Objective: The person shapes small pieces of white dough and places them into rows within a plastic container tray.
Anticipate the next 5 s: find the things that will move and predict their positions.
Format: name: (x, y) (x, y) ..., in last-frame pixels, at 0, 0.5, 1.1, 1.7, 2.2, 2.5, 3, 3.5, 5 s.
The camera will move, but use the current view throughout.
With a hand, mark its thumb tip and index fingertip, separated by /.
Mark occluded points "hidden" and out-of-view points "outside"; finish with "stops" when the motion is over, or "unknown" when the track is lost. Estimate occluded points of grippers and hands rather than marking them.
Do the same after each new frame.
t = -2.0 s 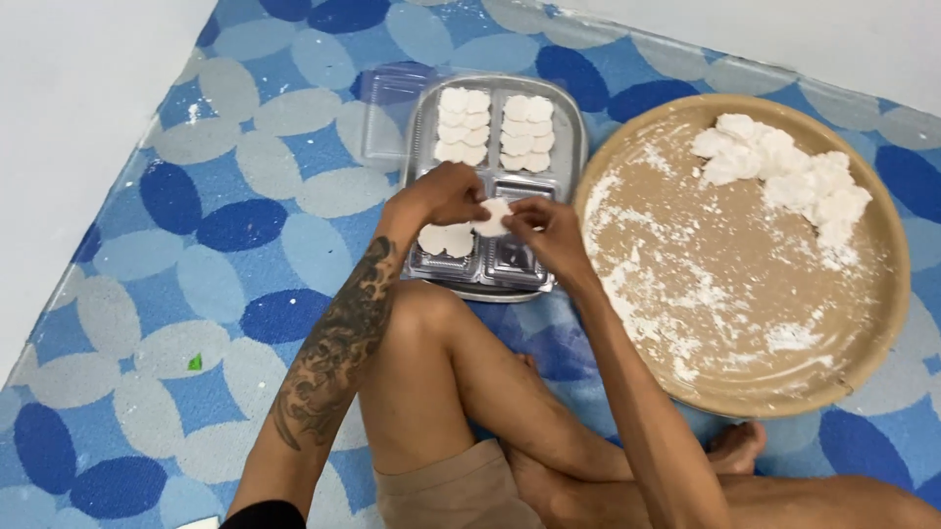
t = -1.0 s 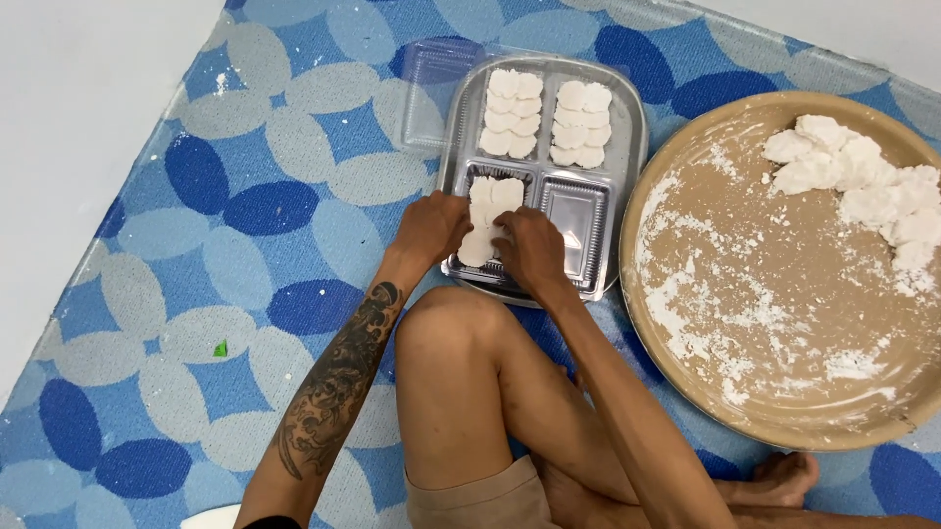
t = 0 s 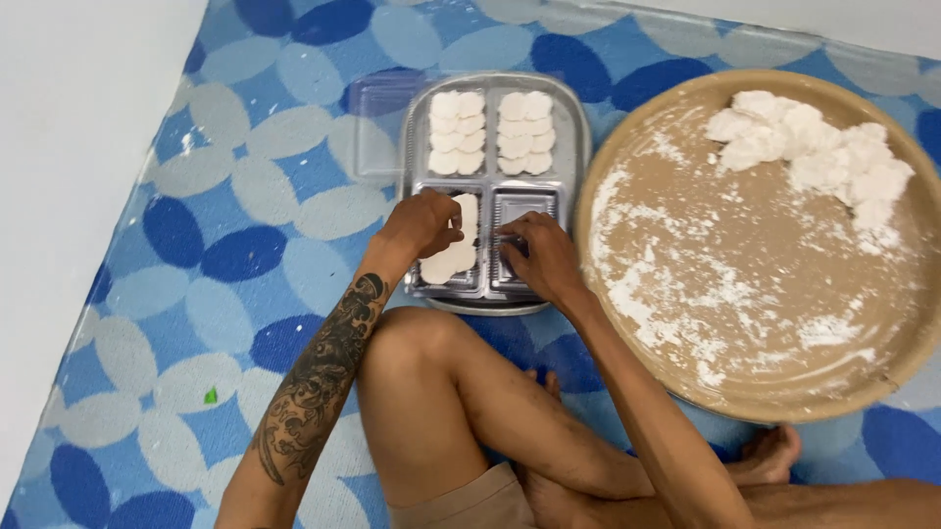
flat white dough piece: hidden hidden (694, 168) (721, 254) (676, 286) (630, 307) (662, 354) (696, 306) (628, 308)
left hand: (455, 232)/(451, 232) (623, 214)/(621, 204) (690, 189)/(692, 147) (708, 269)/(726, 250) (648, 316)/(657, 300) (627, 297)/(636, 286) (624, 301)/(632, 289) (623, 303)/(633, 283) (620, 297)/(629, 278)
right hand: (505, 247)/(499, 236) (676, 243)/(677, 227) (722, 247)/(725, 229) (719, 263)/(723, 247) (675, 301)/(690, 285) (639, 324)/(634, 314) (675, 356)/(672, 361) (698, 314)/(696, 311) (635, 318)/(632, 317)

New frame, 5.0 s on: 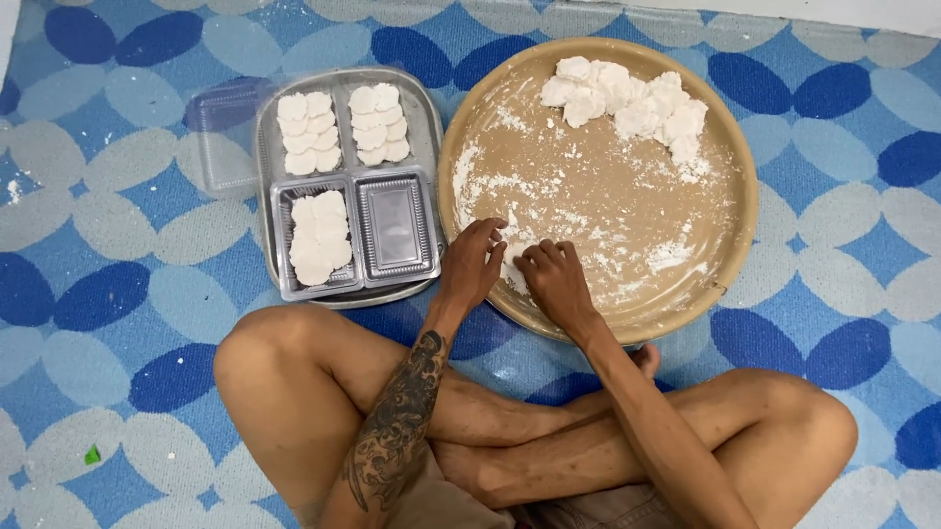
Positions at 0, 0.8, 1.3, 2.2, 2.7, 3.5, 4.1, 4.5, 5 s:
flat white dough piece: (516, 259) (513, 262) (546, 295) (524, 264) (549, 295) (527, 272) (540, 249) (536, 246) (546, 253)
left hand: (501, 247)/(505, 228) (500, 246)/(506, 228) (503, 247)/(508, 230) (503, 247)/(509, 231) (504, 247)/(509, 232) (503, 248)/(508, 233) (524, 246)/(522, 271) (524, 242)/(526, 255) (540, 259)/(533, 259)
right hand: (523, 266)/(521, 266) (519, 269)/(517, 271) (556, 292)/(555, 295) (536, 276)/(537, 275) (563, 294)/(559, 295) (540, 277)/(540, 279) (559, 255)/(557, 255) (543, 258)/(546, 247) (549, 259)/(551, 265)

